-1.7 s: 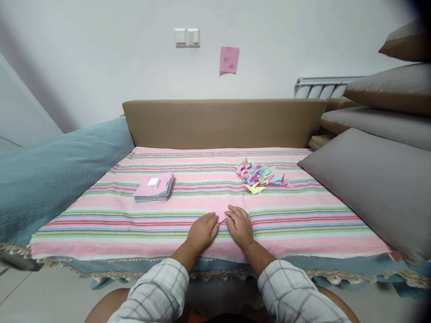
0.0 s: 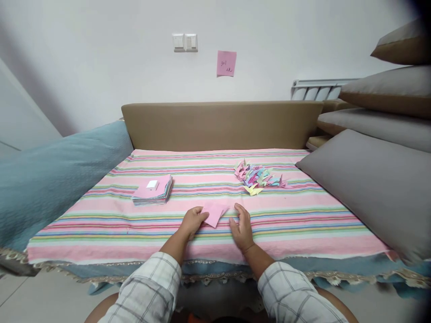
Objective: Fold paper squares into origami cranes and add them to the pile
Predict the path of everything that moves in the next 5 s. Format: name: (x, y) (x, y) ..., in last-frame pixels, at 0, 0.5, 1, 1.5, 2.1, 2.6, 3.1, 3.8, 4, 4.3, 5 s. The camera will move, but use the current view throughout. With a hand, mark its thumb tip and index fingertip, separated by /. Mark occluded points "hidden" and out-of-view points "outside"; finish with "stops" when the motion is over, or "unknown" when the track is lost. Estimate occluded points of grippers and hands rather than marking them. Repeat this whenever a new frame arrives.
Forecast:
pink origami paper: (214, 214) (211, 219) (209, 222) (210, 221) (210, 221) (210, 220) (213, 220) stops
left hand: (209, 214)/(210, 214) (207, 216)/(206, 217) (195, 221)/(201, 216) (204, 219)/(204, 213) (203, 222)/(206, 218) (206, 224)/(208, 223) (210, 220)/(211, 216) (211, 222)/(212, 215) (212, 223)/(212, 215) (211, 221)/(212, 217) (213, 233)/(211, 226)
right hand: (232, 219)/(234, 206) (220, 227)/(216, 220) (220, 228)/(216, 222) (220, 227)/(216, 223) (219, 221)/(216, 220) stops

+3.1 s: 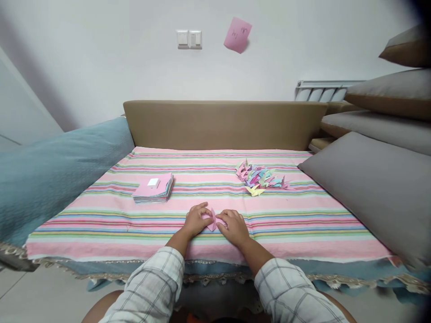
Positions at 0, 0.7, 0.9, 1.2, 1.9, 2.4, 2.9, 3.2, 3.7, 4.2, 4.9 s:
left hand: (211, 220)/(211, 216) (212, 221)/(213, 215) (213, 222)/(213, 214) (212, 220)/(213, 217) (214, 232)/(212, 226) (214, 232)/(214, 224) (215, 232)/(214, 222) (215, 230)/(215, 224) (214, 224)/(213, 222) (215, 223)/(214, 215) (218, 226)/(219, 220)
right hand: (218, 223)/(216, 217) (217, 225)/(216, 217) (218, 224)/(216, 218) (218, 223)/(217, 218) (219, 223)/(218, 218) (220, 220)/(218, 218) (218, 219)/(219, 219) (219, 217)/(219, 219) (221, 217)/(219, 219) (226, 217)/(221, 213) (223, 222)/(224, 207)

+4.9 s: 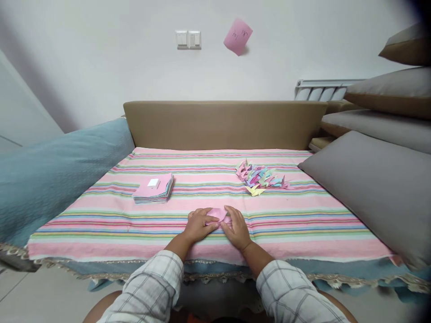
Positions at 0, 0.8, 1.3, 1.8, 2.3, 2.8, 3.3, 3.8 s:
pink origami paper: (218, 215) (224, 216) (219, 217) (217, 216) (216, 219) (215, 220) (214, 221) (211, 220)
left hand: (218, 226)/(219, 220) (227, 230)/(222, 221) (215, 228)/(215, 222) (213, 227)/(214, 225) (210, 228)/(210, 222) (209, 223)/(207, 224) (209, 223)/(205, 224) (196, 222)/(200, 217)
right hand: (223, 222)/(224, 207) (225, 212)/(228, 208) (226, 214)/(225, 210) (220, 228)/(218, 221) (220, 226)/(219, 227) stops

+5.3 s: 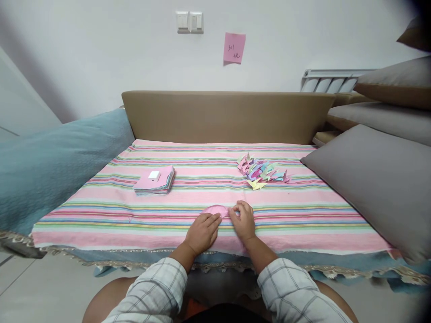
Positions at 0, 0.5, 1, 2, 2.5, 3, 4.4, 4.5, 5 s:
right hand: (230, 209)/(232, 211) (226, 211)/(228, 214) (228, 212)/(228, 213) (229, 211)/(230, 213) (225, 211)/(229, 212) (229, 210)/(228, 209) (236, 213)/(227, 211) stops

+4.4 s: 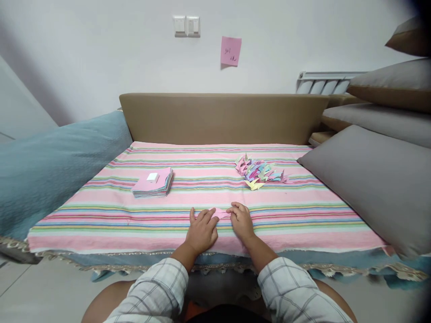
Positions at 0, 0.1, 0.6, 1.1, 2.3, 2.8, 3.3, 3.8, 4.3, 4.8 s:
pink origami paper: (220, 214) (220, 213) (222, 214) (222, 214) (211, 214) (209, 215) (210, 215) (210, 215) (220, 214) (222, 214)
left hand: (215, 228)/(220, 221) (216, 228)/(220, 219) (215, 228)/(223, 216) (215, 228)/(223, 216) (200, 214)/(201, 216) (196, 216)/(198, 214) (206, 226)/(207, 214) (205, 219)/(206, 209) (214, 221)/(220, 211) (215, 221)/(222, 212)
right hand: (234, 213)/(226, 212) (234, 214)/(226, 212) (237, 213)/(229, 213) (235, 214)/(229, 212) (222, 220)/(216, 217) (222, 221)/(216, 217) (222, 220)/(216, 217) (222, 220)/(216, 218) (228, 215)/(224, 209) (229, 214)/(226, 211)

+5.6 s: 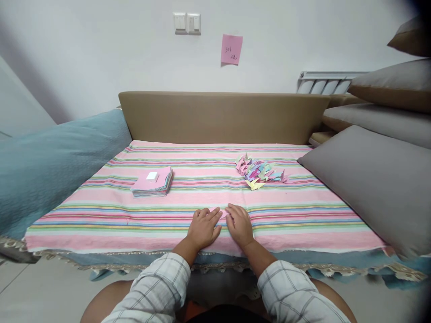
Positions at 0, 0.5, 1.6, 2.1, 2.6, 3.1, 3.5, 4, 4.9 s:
pink origami paper: (223, 214) (219, 215) (215, 212) (216, 210) (221, 212) (218, 213) stops
left hand: (221, 226)/(224, 213) (220, 228)/(222, 213) (210, 216)/(212, 213) (205, 213)/(208, 205) (220, 236)/(220, 212) (221, 236)/(221, 214) (217, 234)/(220, 214) stops
right hand: (228, 216)/(224, 209) (219, 227)/(218, 213) (220, 221)/(219, 213) (224, 206)/(223, 208) (223, 207)/(223, 210) (222, 213)/(217, 205) (210, 229)/(211, 209) (210, 225)/(212, 206) (212, 221)/(214, 210)

